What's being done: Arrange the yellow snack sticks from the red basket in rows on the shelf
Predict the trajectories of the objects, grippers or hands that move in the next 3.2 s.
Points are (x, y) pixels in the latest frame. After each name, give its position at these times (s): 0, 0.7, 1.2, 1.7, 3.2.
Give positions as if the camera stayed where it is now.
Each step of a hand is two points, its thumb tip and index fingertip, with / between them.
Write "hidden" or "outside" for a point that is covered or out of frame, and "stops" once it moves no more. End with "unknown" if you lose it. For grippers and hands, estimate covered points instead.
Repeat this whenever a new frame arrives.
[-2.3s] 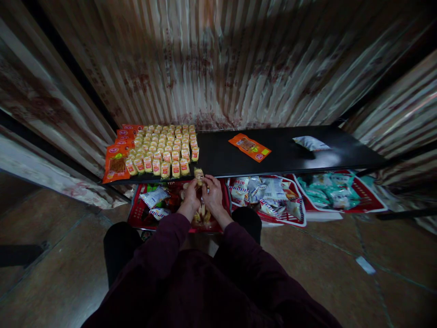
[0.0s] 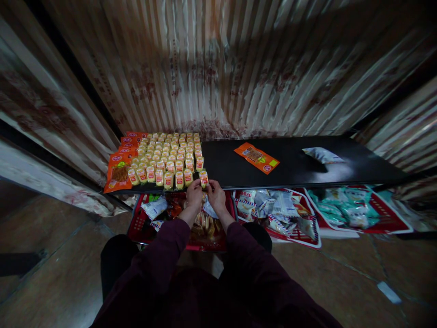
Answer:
yellow snack stick pack with red label: (203, 179) (201, 172) stops
right hand: (208, 185)/(208, 182) (205, 177)/(205, 173) (204, 177)/(205, 173) (203, 175)/(204, 171) (208, 168)/(207, 165)

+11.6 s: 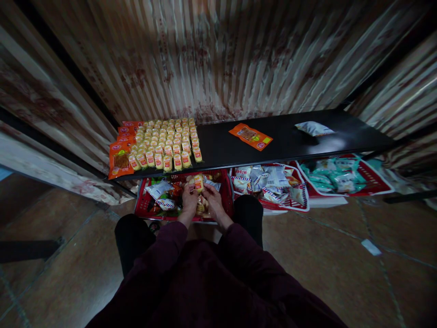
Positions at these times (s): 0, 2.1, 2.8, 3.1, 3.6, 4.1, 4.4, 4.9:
yellow snack stick pack with red label: (199, 184) (196, 187) (198, 183) (196, 186) (200, 184) (201, 178) (202, 167) (200, 157)
right hand: (202, 190)/(203, 185) (202, 191)/(199, 185) (200, 189)/(200, 185) (201, 189)/(201, 186) (202, 189)/(202, 184) (203, 183)/(202, 177) (203, 172)/(204, 167) (202, 162)/(203, 158)

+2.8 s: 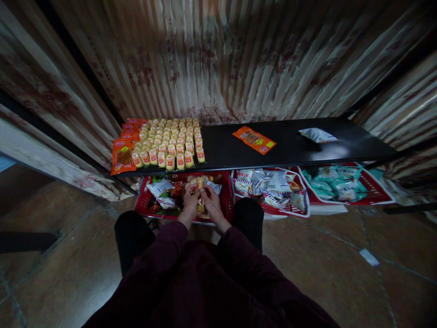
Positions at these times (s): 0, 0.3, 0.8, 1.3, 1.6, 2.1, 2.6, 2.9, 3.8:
yellow snack stick pack with red label: (200, 183) (198, 187) (202, 185) (203, 178) (205, 168) (203, 158) (203, 157) (202, 157) (202, 153)
left hand: (200, 191)/(197, 187) (200, 192)/(198, 187) (200, 195)/(200, 188) (201, 186)/(201, 179) (202, 175)/(202, 170) (201, 168)/(203, 159) (201, 168)/(202, 158) (201, 169)/(203, 159) (198, 167)/(200, 156)
right hand: (202, 190)/(202, 186) (203, 189)/(202, 186) (204, 190)/(204, 185) (205, 184)/(205, 178) (206, 173)/(207, 168) (205, 162)/(206, 158) (204, 161)/(205, 159) (202, 161)/(206, 154) (204, 153)/(207, 149)

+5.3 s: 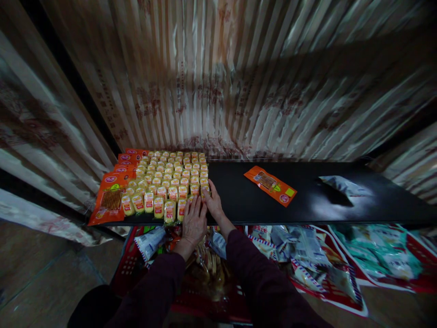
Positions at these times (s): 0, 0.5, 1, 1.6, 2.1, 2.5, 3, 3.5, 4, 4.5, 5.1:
left hand: (204, 216)/(206, 202) (207, 216)/(205, 201) (205, 214)/(204, 199) (205, 213)/(203, 199) (204, 212)/(204, 197) (203, 216)/(202, 196) (194, 226)/(190, 209) (197, 220)/(194, 204) (196, 214)/(193, 197) (196, 207)/(192, 191) (196, 203)/(193, 188)
right hand: (204, 188)/(208, 180) (205, 185)/(208, 177) (203, 185)/(206, 177) (204, 185)/(207, 177) (205, 185)/(206, 178) (205, 190)/(211, 181) (201, 197)/(210, 185) (202, 195)/(209, 182) (199, 193)/(204, 180) stops

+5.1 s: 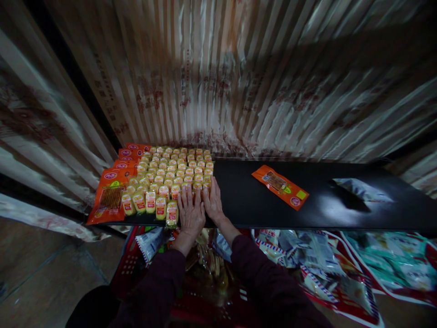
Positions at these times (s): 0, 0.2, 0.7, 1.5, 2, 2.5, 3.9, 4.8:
yellow snack stick pack with red label: (206, 186) (206, 185) (208, 186) (207, 189) (207, 190) (207, 190) (206, 192) (206, 210)
left hand: (201, 204)/(198, 188) (201, 204)/(198, 188) (202, 206)/(199, 189) (202, 207)/(196, 191) (202, 207)/(201, 191) (202, 207)/(201, 192) (202, 209)/(198, 192) (206, 247)/(210, 229)
right hand: (206, 190)/(211, 177) (206, 191)/(209, 178) (208, 191)/(213, 179) (211, 192)/(215, 181) (208, 198)/(212, 187) (208, 197)/(211, 188) (210, 197)/(213, 188) (218, 239)/(216, 223)

